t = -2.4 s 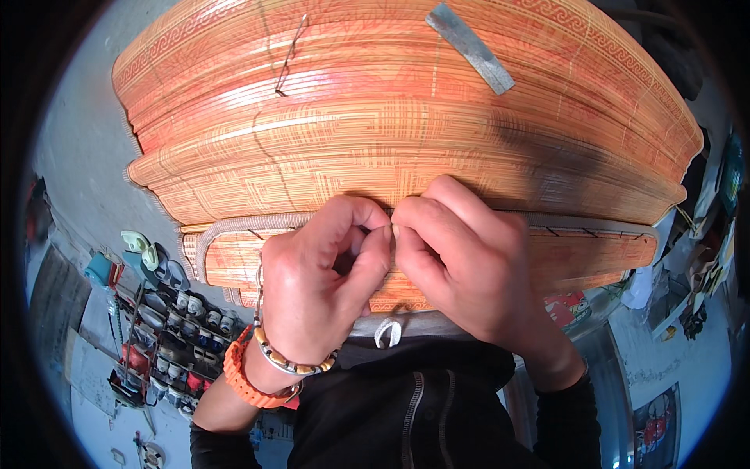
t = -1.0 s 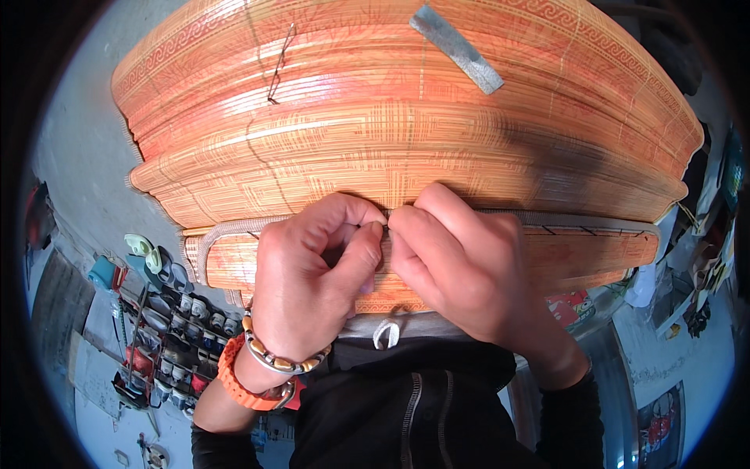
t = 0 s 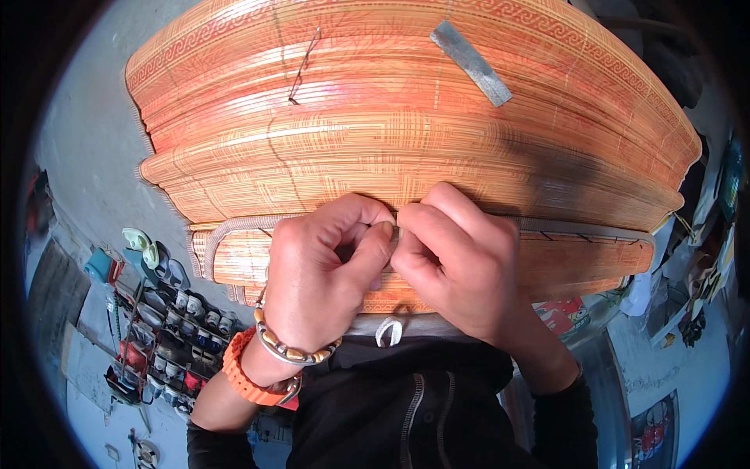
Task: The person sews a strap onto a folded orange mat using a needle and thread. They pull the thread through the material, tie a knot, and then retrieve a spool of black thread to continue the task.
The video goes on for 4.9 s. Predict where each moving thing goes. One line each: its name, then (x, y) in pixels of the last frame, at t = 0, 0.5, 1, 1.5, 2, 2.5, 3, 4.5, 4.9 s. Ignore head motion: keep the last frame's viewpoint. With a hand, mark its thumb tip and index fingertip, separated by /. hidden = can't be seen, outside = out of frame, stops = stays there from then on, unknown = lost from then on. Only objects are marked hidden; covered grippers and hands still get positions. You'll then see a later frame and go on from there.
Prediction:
left hand: (382, 231)/(385, 241) (382, 232)/(386, 242) (385, 230)/(386, 240) (388, 233)/(390, 242) (386, 235)/(385, 243) (387, 235)/(385, 239) (391, 236)/(388, 239) (385, 230)/(360, 233) (393, 229)/(357, 226)
right hand: (421, 228)/(412, 224) (419, 239)/(419, 233) (421, 228)/(418, 230) (423, 226)/(419, 226) (417, 231)/(421, 229) (429, 242)/(428, 225) (425, 239)/(419, 228) (421, 235)/(421, 231) (412, 236)/(424, 239)

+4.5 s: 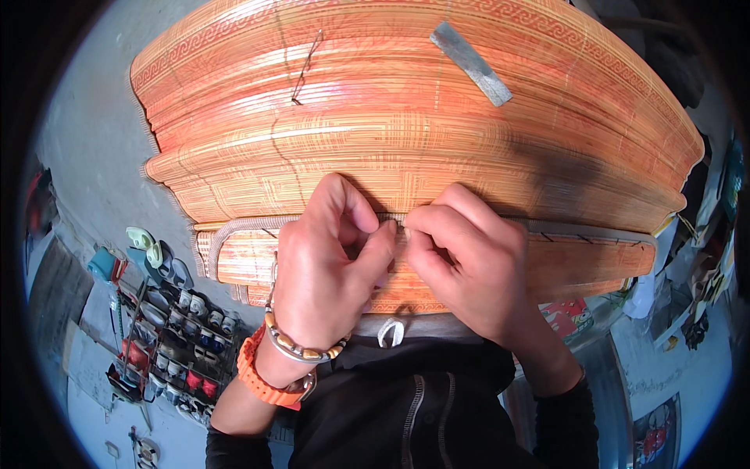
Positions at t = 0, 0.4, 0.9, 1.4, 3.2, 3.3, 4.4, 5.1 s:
left hand: (387, 230)/(362, 232) (395, 229)/(359, 225) (392, 227)/(363, 232) (393, 229)/(365, 234) (393, 232)/(362, 237) (393, 233)/(362, 236) (398, 244)/(389, 235) (394, 242)/(386, 237)

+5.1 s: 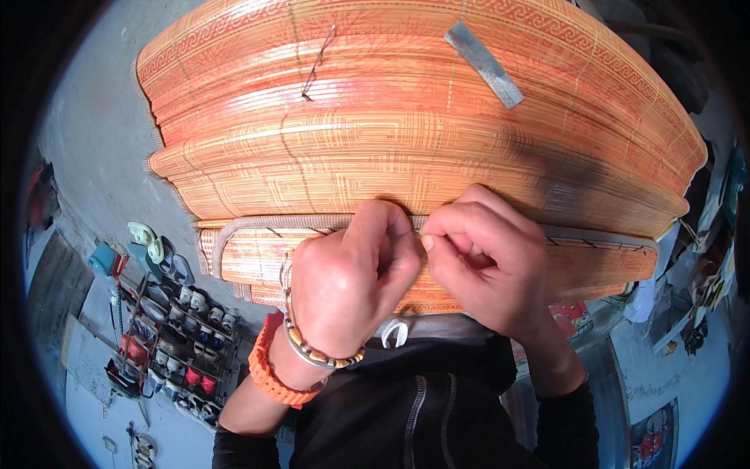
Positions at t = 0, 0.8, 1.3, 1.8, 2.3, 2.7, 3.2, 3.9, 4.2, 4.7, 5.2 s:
flat metal blade: (484, 64) (484, 64) (484, 64) (484, 64) (484, 64) (468, 62) (409, 236) (395, 248) (392, 246) (428, 268) (498, 233)
left hand: (401, 242)/(393, 236) (387, 248)/(375, 243) (377, 251)/(367, 244) (387, 241)/(379, 235) (401, 216)/(391, 224) (385, 219)/(380, 230) (377, 219)/(374, 230) (377, 221)/(374, 226) (376, 220)/(370, 223) (312, 215)/(316, 220) (107, 218)/(117, 215)
right hand: (437, 236)/(433, 234) (437, 236)/(433, 232) (434, 235)/(432, 233) (428, 227)/(428, 226) (488, 179)/(502, 161) (495, 76)/(512, 85) (415, 257)/(424, 260) (392, 269)/(411, 269) (388, 264)/(408, 263) (430, 278)/(438, 280) (497, 243)/(501, 240)

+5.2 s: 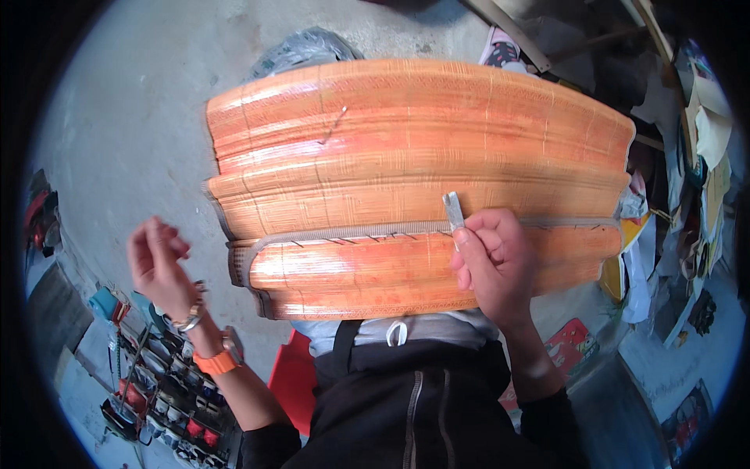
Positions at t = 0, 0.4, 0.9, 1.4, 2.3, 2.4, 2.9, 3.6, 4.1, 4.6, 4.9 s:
flat metal blade: (454, 215) (453, 202) (693, 99) (703, 122) stops
sewing needle with thread remnant: (336, 122) (343, 115) hidden hidden hidden hidden (441, 167) (446, 165) (457, 167) (460, 181) (448, 187)
left hand: (154, 222)/(163, 223) (331, 136)/(320, 134) (319, 123)/(314, 126) (470, 142)/(461, 126) (394, 74)/(405, 87) (392, 78)/(404, 93) (414, 141)/(429, 164) (410, 153)/(427, 174) (401, 167)/(417, 188) (426, 195)/(423, 198) (406, 191)/(413, 201)
right hand: (461, 235)/(465, 232) (458, 223)/(461, 221) (688, 106)/(684, 107) (608, 124)/(601, 116) (365, 315)/(368, 286) (378, 310)/(386, 275) (453, 148)/(441, 144) (458, 153)/(461, 159) (466, 153)/(468, 160) (462, 167)/(465, 173) (451, 182)/(455, 190)

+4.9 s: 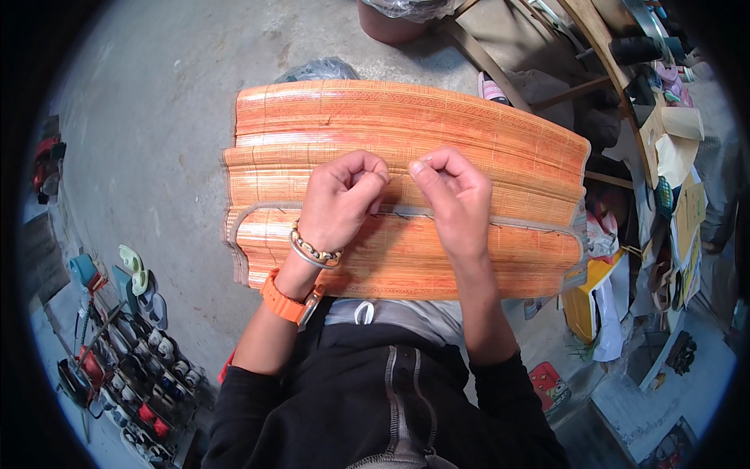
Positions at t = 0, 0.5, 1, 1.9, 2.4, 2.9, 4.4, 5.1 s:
sewing needle with thread remnant: (410, 168) (407, 170) (400, 169) (589, 73) (643, 56) hidden hidden hidden
spool of black thread: (635, 49) (635, 49) (635, 49) (635, 49) (619, 62) (519, 141) (491, 58) (125, 152)
left hand: (381, 174)/(385, 183) (379, 178)/(376, 189) (380, 153)/(375, 165) (619, 42)/(613, 26) (628, 66)/(618, 55) (498, 97)/(538, 134) (462, 17)/(471, 26) (102, 162)/(115, 155)
right hand: (414, 167)/(417, 175) (410, 173)/(411, 179) (415, 174)/(414, 174) (645, 58)/(640, 56) (667, 82)/(659, 84) (643, 159)/(633, 153) (628, 286)/(628, 283) (602, 279)/(601, 278)

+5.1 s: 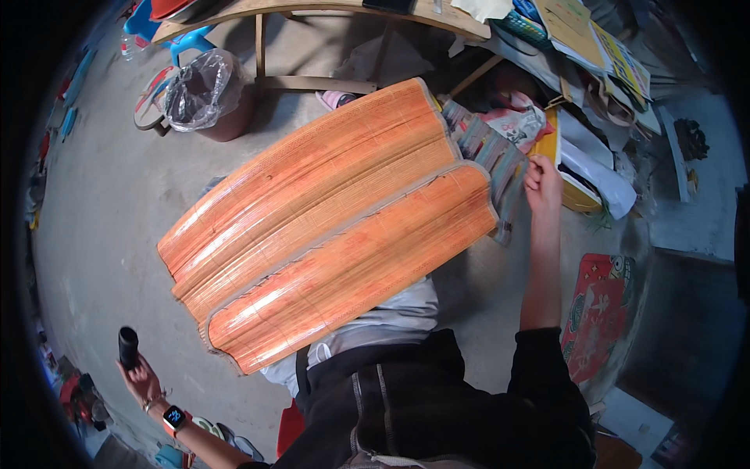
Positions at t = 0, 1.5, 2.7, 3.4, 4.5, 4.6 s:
sewing needle with thread remnant: hidden (140, 358) (170, 260) hidden hidden hidden
spool of black thread: (128, 348) (155, 389) (180, 306) (189, 216) (206, 247) (212, 258)
left hand: (117, 364)/(123, 354) (147, 383)/(144, 366) (161, 274)/(167, 264) (145, 234)/(169, 229) (161, 250)/(178, 231) (165, 252)/(183, 233)
right hand: (531, 155)/(530, 156) (514, 125)/(511, 127) (191, 284)/(197, 284) (224, 241)/(227, 246) unknown

